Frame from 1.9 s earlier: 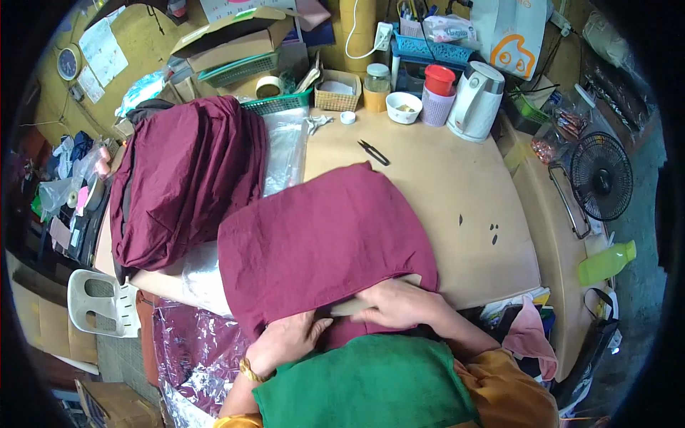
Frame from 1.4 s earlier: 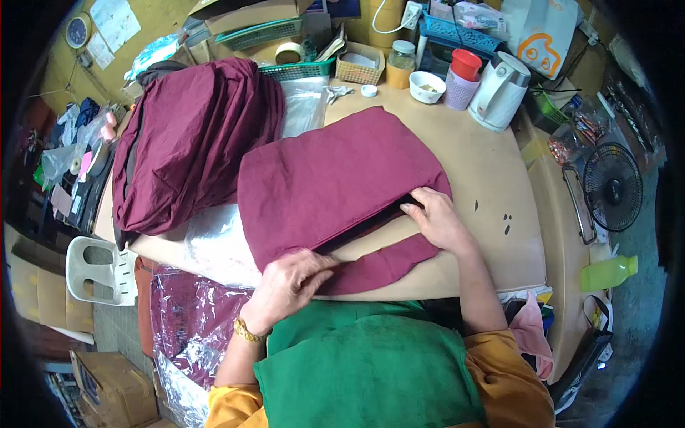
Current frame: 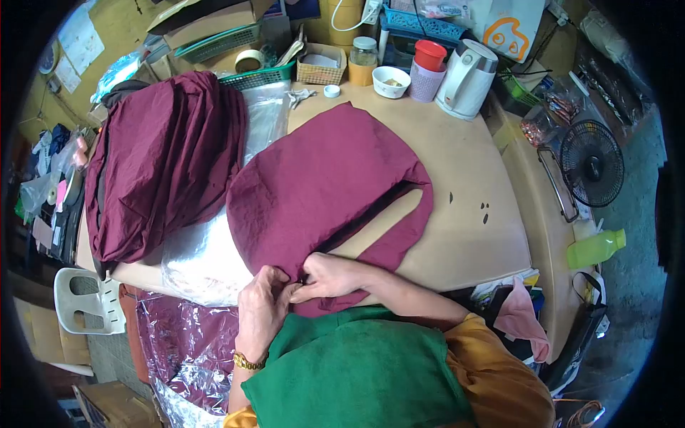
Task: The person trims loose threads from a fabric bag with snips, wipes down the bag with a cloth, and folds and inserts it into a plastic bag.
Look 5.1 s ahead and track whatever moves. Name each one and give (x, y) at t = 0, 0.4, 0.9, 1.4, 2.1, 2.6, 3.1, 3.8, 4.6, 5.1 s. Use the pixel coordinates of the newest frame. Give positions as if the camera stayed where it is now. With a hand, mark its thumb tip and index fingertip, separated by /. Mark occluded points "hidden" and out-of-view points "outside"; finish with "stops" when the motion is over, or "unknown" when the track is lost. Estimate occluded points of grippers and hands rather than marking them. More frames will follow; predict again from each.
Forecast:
maroon fabric shoulder bag: (321, 184) (317, 188) (313, 188) (318, 190) (297, 187) (306, 188) (306, 191) (305, 190) (303, 186) (300, 185)
left hand: (290, 284)/(278, 286) (301, 281)/(291, 284) (299, 277)/(286, 281) (288, 288)/(280, 289) (390, 258)/(379, 246) (366, 237)/(356, 248) (361, 211)/(347, 231) (355, 218)/(343, 234) (345, 254)/(335, 259) (353, 210)/(346, 217)
right hand: (293, 295)/(302, 281) (338, 249)/(339, 242) (311, 275)/(310, 270) (346, 238)/(342, 238) (401, 193)/(405, 205) (394, 198)/(397, 222) (399, 204)/(397, 232) (383, 222)/(396, 241) (388, 192)/(377, 184) (366, 225)/(355, 222)

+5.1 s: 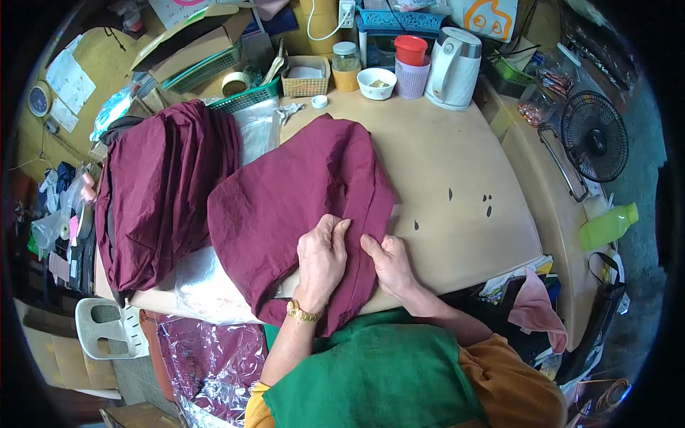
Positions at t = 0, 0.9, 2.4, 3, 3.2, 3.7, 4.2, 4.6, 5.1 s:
maroon fabric shoulder bag: (291, 203) (296, 197) (297, 198) (305, 197) (302, 195) (297, 171) (303, 179) (316, 180) (313, 181)
left hand: (345, 222)/(339, 229) (356, 255)/(342, 262) (360, 256)/(338, 268) (329, 250)/(319, 254) (334, 259)/(328, 255) (267, 263)/(271, 240) (281, 260)/(292, 247) (289, 266)/(299, 261) (297, 271)/(302, 272)
right hand: (360, 235)/(350, 232) (387, 216)/(364, 213) (364, 271)/(355, 266) (368, 298)/(366, 299) (341, 283)/(343, 264) (366, 211)/(373, 214) (312, 260)/(325, 251) (291, 255)/(305, 252) (289, 250)/(314, 253)

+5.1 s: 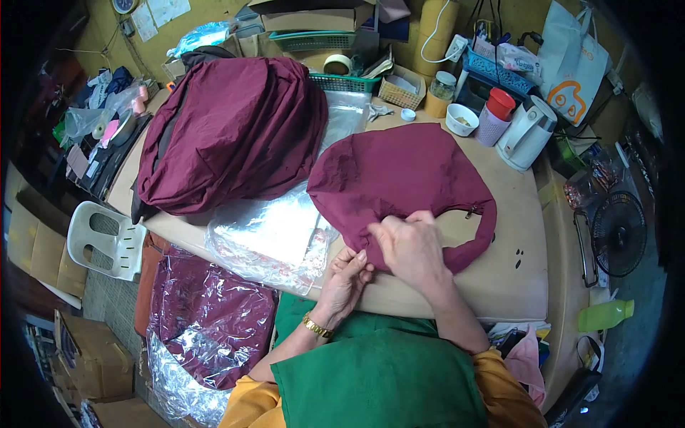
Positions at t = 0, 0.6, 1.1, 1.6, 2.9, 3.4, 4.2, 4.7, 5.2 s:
maroon fabric shoulder bag: (398, 180) (388, 188) (393, 211) (390, 217) (396, 182) (401, 192) (401, 210) (380, 222) (427, 229)
left hand: (360, 252)/(363, 255) (303, 255)/(324, 248) (273, 206)/(273, 194) (317, 157)/(317, 165) (315, 117)/(318, 118) (325, 238)/(323, 227) (316, 213)/(312, 212) (285, 199)/(290, 212) (333, 245)/(315, 227)
right hand: (371, 229)/(389, 240) (436, 273)/(442, 267) (479, 203)/(485, 195) (457, 171)/(455, 172) (485, 146)/(482, 147) (486, 240)/(489, 232) (490, 213)/(493, 215) (502, 215)/(502, 217) (368, 210)/(373, 211)

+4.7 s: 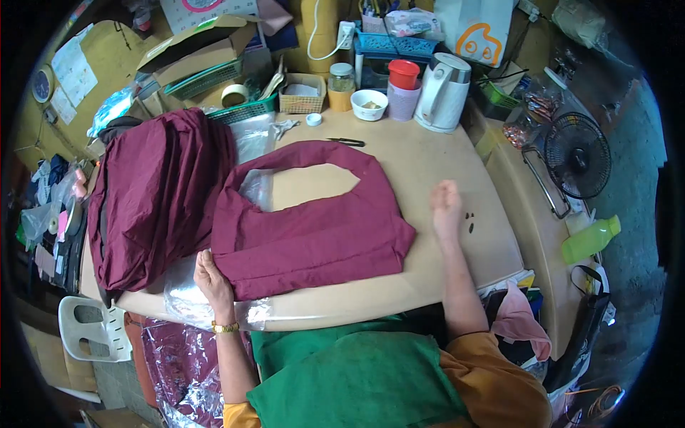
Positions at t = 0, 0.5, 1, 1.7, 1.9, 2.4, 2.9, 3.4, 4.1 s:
maroon fabric shoulder bag: (310, 238) (345, 235) (340, 238) (335, 242) (319, 246) (322, 249) (315, 248) (319, 244) (331, 241)
left hand: (209, 250)/(219, 260) (263, 279)/(244, 267) (264, 272)/(250, 270) (237, 256)/(237, 257) (223, 267)/(225, 268) (231, 262)/(224, 257) (261, 284)/(254, 257) (251, 295)/(252, 290) (267, 304)/(269, 293)
right hand: (433, 188)/(434, 190) (275, 241)/(281, 239) (269, 240)/(275, 239) (416, 208)/(425, 219) (395, 200)/(411, 218) (415, 251)/(439, 229) (397, 245)/(404, 229) (412, 263)/(412, 263) (419, 252)/(418, 252)

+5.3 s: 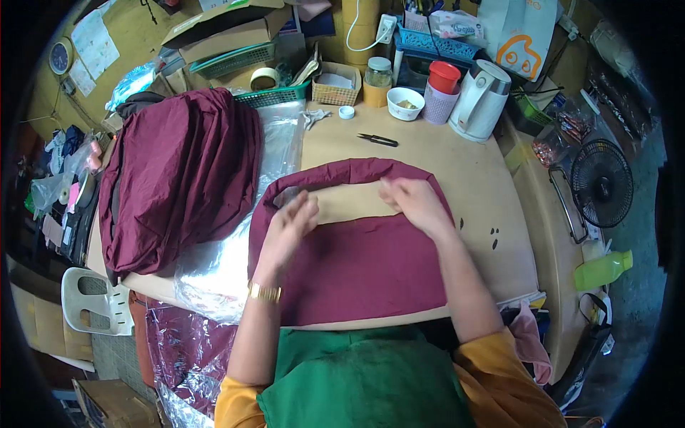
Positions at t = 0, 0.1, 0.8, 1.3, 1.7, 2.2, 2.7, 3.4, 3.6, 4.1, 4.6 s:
maroon fabric shoulder bag: (353, 267) (356, 263) (355, 261) (340, 253) (349, 259) (357, 259) (357, 257) (347, 253) (340, 256) (341, 249) (338, 254)
small grey-white wiping cloth: (315, 118) (315, 118) (315, 118) (315, 118) (315, 118) (315, 118) (315, 118) (315, 118) (309, 118) (349, 108) (343, 106)
left hand: (313, 205)/(304, 199) (287, 182)/(297, 184) (253, 200)/(278, 189) (243, 207)/(270, 190) (342, 212)/(348, 216) (359, 226)/(352, 223) (314, 222)/(317, 204) (365, 275)/(351, 236) (367, 280)/(350, 236) stops
right hand: (378, 202)/(385, 199) (398, 170)/(384, 179) (355, 229)/(350, 230) (279, 181)/(290, 181) (334, 191)/(348, 187) (345, 195)/(357, 202) (343, 229)/(352, 222) (326, 131)/(319, 127) (317, 121)/(312, 121) (347, 101)/(348, 101) (347, 96)/(346, 97)

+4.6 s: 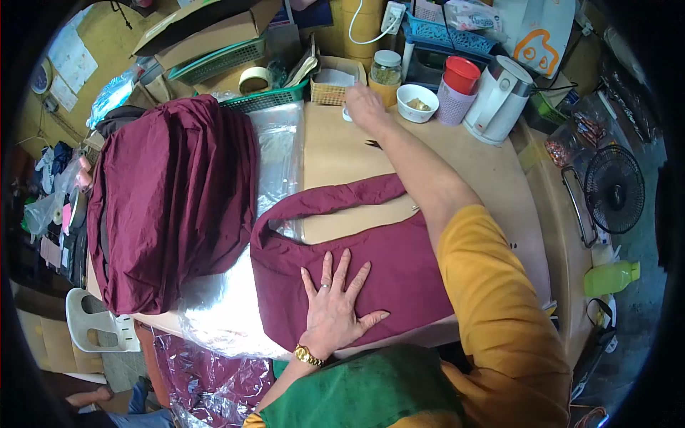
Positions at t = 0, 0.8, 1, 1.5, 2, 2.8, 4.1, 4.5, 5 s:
maroon fabric shoulder bag: (351, 280) (368, 302) (367, 301) (365, 301) (361, 299) hidden (368, 315) stops
small grey-white wiping cloth: (348, 108) (348, 258) (373, 258) (360, 256) (350, 250) (347, 249) (350, 268) (357, 270) (372, 268)
right hand: (352, 97)/(351, 98) (364, 268)/(358, 264) (379, 267)/(371, 262) (370, 262)/(365, 257) (364, 264)/(362, 261) (364, 261)/(358, 257) (365, 279)/(366, 279) (372, 277)/(370, 280) (381, 274)/(378, 277)

